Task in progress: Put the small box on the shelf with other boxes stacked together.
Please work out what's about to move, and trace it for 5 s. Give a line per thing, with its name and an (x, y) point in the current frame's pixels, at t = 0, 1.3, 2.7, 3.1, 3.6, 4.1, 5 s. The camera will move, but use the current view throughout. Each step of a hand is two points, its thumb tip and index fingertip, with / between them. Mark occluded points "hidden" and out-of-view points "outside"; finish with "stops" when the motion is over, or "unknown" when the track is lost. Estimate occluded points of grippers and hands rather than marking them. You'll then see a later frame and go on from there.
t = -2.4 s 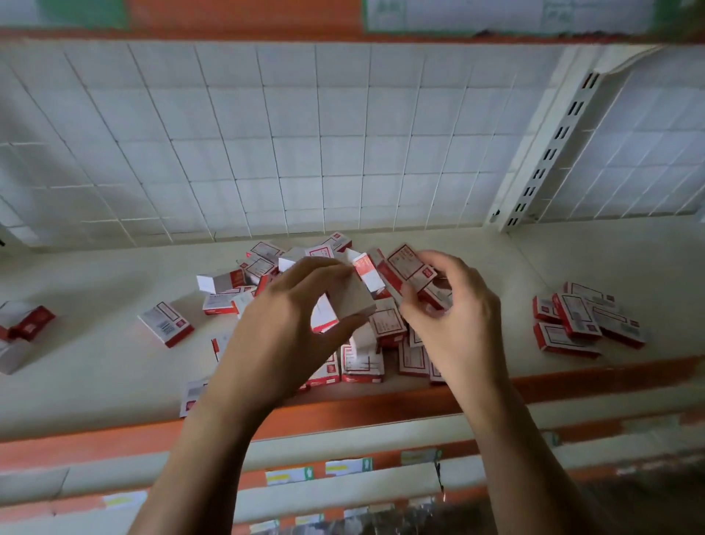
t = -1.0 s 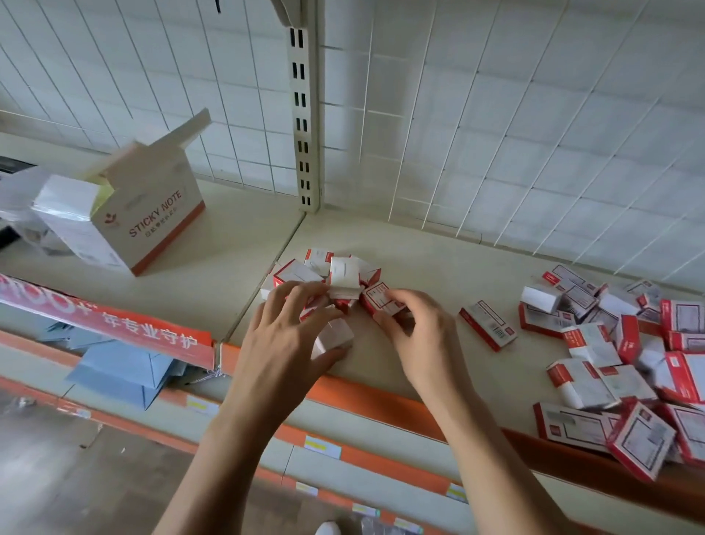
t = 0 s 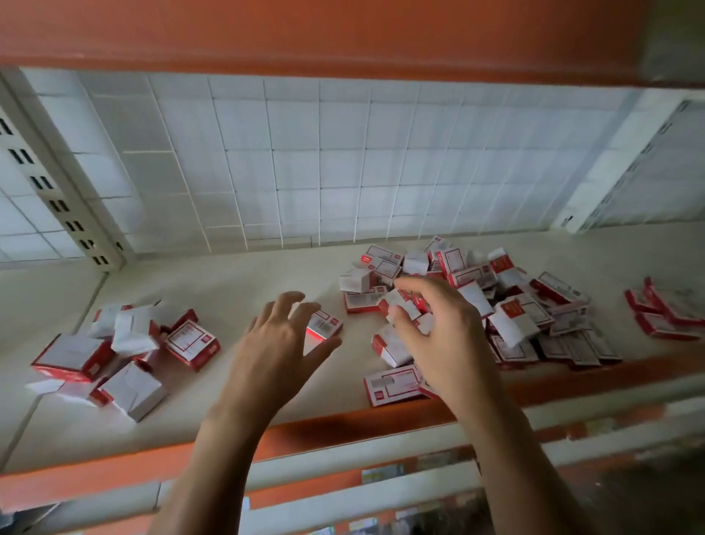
flat red and white staple box: (323, 325) (435, 339) (661, 315) (655, 306) stops
flat red and white staple box: hidden (501, 352) (677, 296) stops
small white and red box: hidden hidden (522, 322) (522, 322) (522, 322) (522, 321) (419, 367)
small red box with framed label: (530, 313) (530, 313) (530, 313) (530, 313) (530, 313) (530, 312) (464, 313)
left hand: (338, 339)/(317, 308) (452, 359)/(447, 320) (696, 325)/(676, 302) (686, 327)/(670, 303) (586, 330)/(554, 298) (533, 350)/(516, 302) (428, 383)/(405, 333)
right hand: (392, 308)/(395, 281) (484, 372)/(497, 320) (696, 317)/(684, 288) (702, 301)/(688, 278) (610, 309)/(590, 281) (569, 328)/(555, 289) (474, 335)/(467, 295)

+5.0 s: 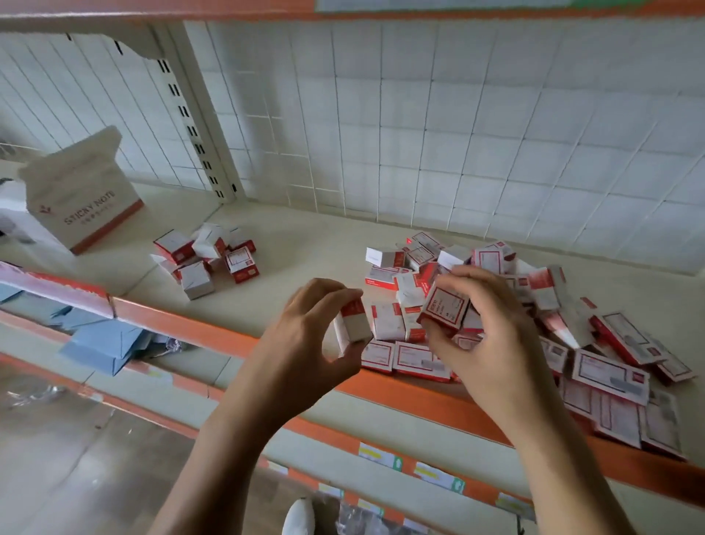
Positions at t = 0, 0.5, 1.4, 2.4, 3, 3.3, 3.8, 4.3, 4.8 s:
small white and red box: (352, 325) (164, 285) (186, 268) (187, 264) (187, 264) (187, 264) hidden hidden hidden
small red box with framed label: (445, 306) (248, 283) (229, 286) (231, 286) (231, 286) (231, 286) (231, 286) hidden hidden
flat red and white staple box: (374, 355) (374, 355) (374, 355) (374, 355) (358, 347) (340, 331) (396, 316) outside outside
flat red and white staple box: (423, 361) (423, 361) (423, 361) (423, 361) (416, 360) (403, 350) (474, 339) outside outside
left hand: (361, 346)/(360, 296) (178, 300)/(179, 259) (202, 283)/(198, 260) (363, 362)/(371, 332) (347, 359)/(364, 332) (332, 340)/(344, 318) (389, 329)/(400, 303) outside outside
right hand: (429, 323)/(440, 283) (227, 296)/(228, 262) (212, 293)/(227, 272) (404, 340)/(417, 312) (403, 367)/(407, 332) (386, 356)/(394, 330) (460, 347)/(472, 317) outside outside

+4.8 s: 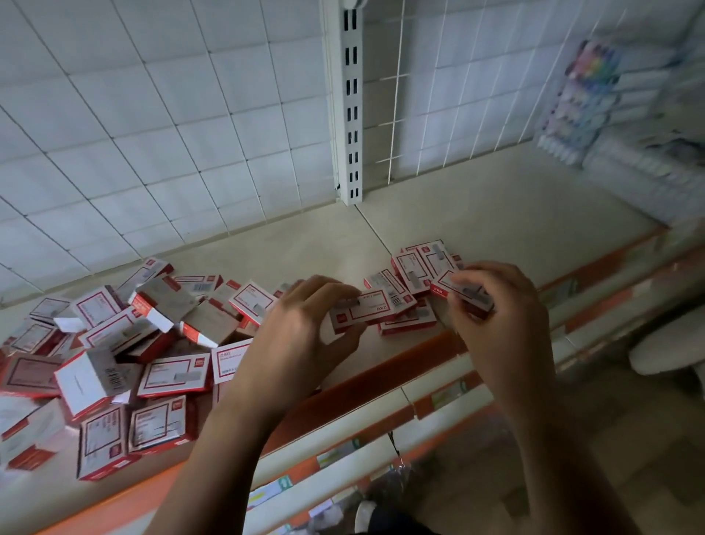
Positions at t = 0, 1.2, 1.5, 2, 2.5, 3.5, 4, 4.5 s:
flat red and white staple box: (361, 309) (414, 269) (404, 259) stops
flat red and white staple box: (463, 291) (452, 278) hidden hidden hidden hidden hidden hidden
flat red and white staple box: (233, 360) (233, 360) (233, 360) (233, 360) (243, 358) (387, 302) (411, 290) (408, 291)
flat red and white staple box: (254, 302) (254, 302) (254, 302) (254, 306) (288, 297) (439, 295) (441, 285) hidden
left hand: (365, 325)/(359, 296) (407, 301)/(396, 255) (365, 312)/(355, 279) (176, 374)/(177, 348) (242, 385)/(234, 337) (387, 321)/(387, 282) (412, 309)/(409, 270) (344, 313)/(334, 283)
right hand: (452, 295)/(459, 279) (440, 284)/(442, 256) (389, 287)/(389, 261) (241, 324)/(249, 290) (273, 318)/(278, 282) (432, 304)/(436, 272) (454, 295)/(455, 280) (389, 292)/(390, 268)

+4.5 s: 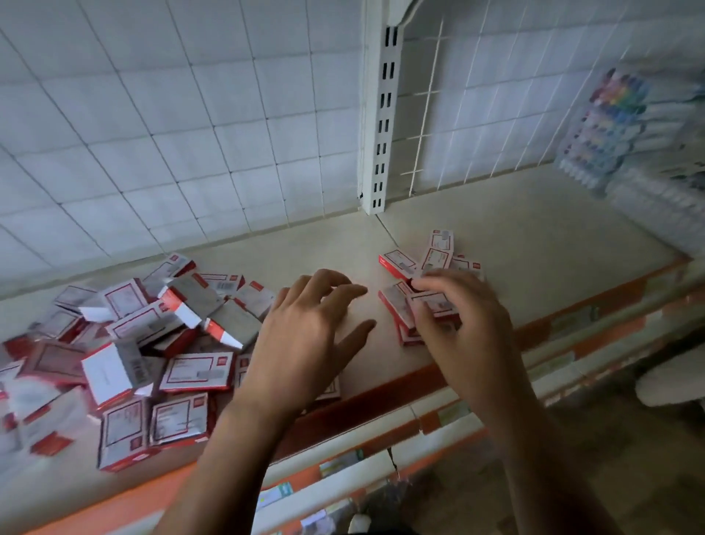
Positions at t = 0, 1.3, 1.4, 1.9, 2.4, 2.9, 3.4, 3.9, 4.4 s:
small white and red box: (191, 299) (212, 301) (212, 301) (197, 309) outside outside outside outside outside
small white and red box: (232, 324) (252, 308) (255, 310) (273, 313) outside outside outside outside outside
left hand: (370, 322)/(360, 291) (203, 317)/(191, 286) (204, 314)/(192, 285) (210, 322)/(181, 287) outside outside outside outside outside
right hand: (417, 304)/(417, 280) (239, 326)/(242, 273) (241, 329)/(243, 276) (262, 339)/(264, 287) outside outside outside outside outside

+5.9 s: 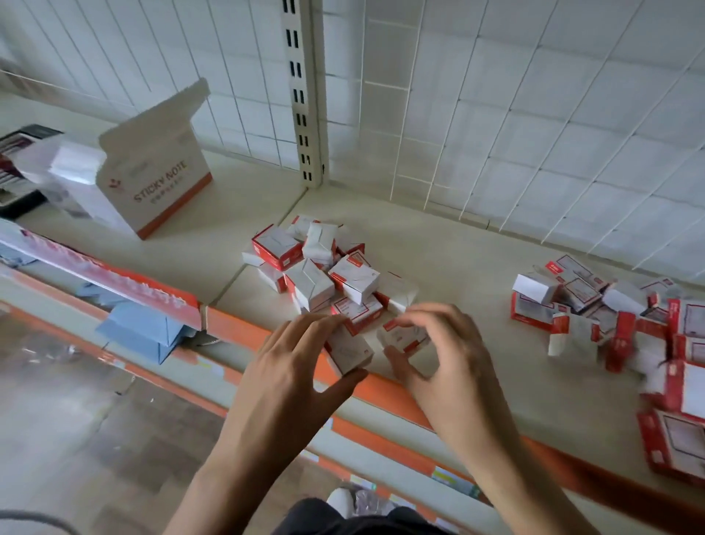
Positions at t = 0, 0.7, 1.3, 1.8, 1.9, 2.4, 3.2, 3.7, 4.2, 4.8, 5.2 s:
small white and red box: (347, 351) (351, 311) (349, 293) (349, 293) (349, 293) (349, 293) (349, 293) (349, 293) hidden hidden hidden
small white and red box: (403, 335) (379, 321) (392, 325) (404, 328) (404, 328) (404, 328) (404, 328) (404, 328) hidden hidden hidden
small white and red box: (574, 336) (574, 336) (574, 336) (581, 346) (578, 343) (547, 346) (398, 311) (441, 313) hidden hidden hidden
flat red and white staple box: (620, 341) (620, 341) (620, 341) (620, 341) (620, 341) (607, 336) (471, 316) (704, 388) outside outside outside
left hand: (370, 371)/(348, 320) (364, 326)/(342, 284) (452, 334)/(442, 305) (566, 378)/(592, 325) (565, 373)/(589, 325) (543, 371)/(543, 322) (406, 328)/(387, 288) (612, 367)/(604, 338) outside outside outside
right hand: (392, 350)/(400, 324) (381, 347)/(391, 310) (485, 356)/(490, 334) (654, 411)/(657, 381) (670, 405)/(679, 376) (593, 353)/(611, 306) (459, 328)/(471, 284) (685, 393)/outside outside outside outside

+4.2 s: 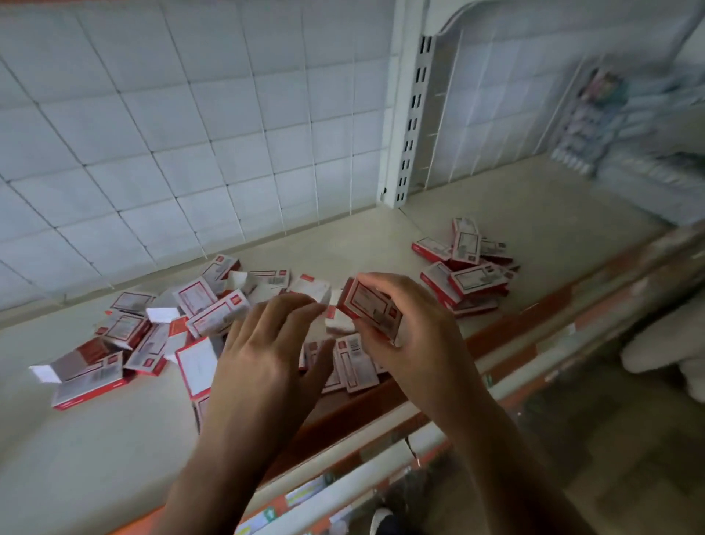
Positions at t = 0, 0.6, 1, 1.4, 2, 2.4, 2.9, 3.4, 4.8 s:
flat red and white staple box: (370, 308) (446, 271) (464, 265) stops
flat red and white staple box: (385, 345) (385, 345) (385, 345) (385, 345) (385, 344) (399, 340) (413, 337) (501, 278) (507, 244)
flat red and white staple box: (357, 362) (357, 362) (357, 362) (357, 362) (357, 362) (358, 361) (360, 355) (421, 303) (427, 245)
left hand: (328, 346)/(318, 312) (402, 319)/(389, 296) (417, 316)/(403, 294) (391, 319)/(380, 300) (316, 380)/(304, 354) (365, 399)/(353, 349) (379, 381)/(364, 342) (440, 326)/(419, 288) (405, 250)/(423, 225)
right hand: (355, 322)/(363, 273) (436, 279)/(440, 237) (454, 268)/(454, 239) (448, 267)/(452, 243) (368, 372)/(357, 314) (391, 356)/(385, 304) (414, 359)/(406, 312) (497, 290)/(503, 257) (517, 250)/(499, 231)

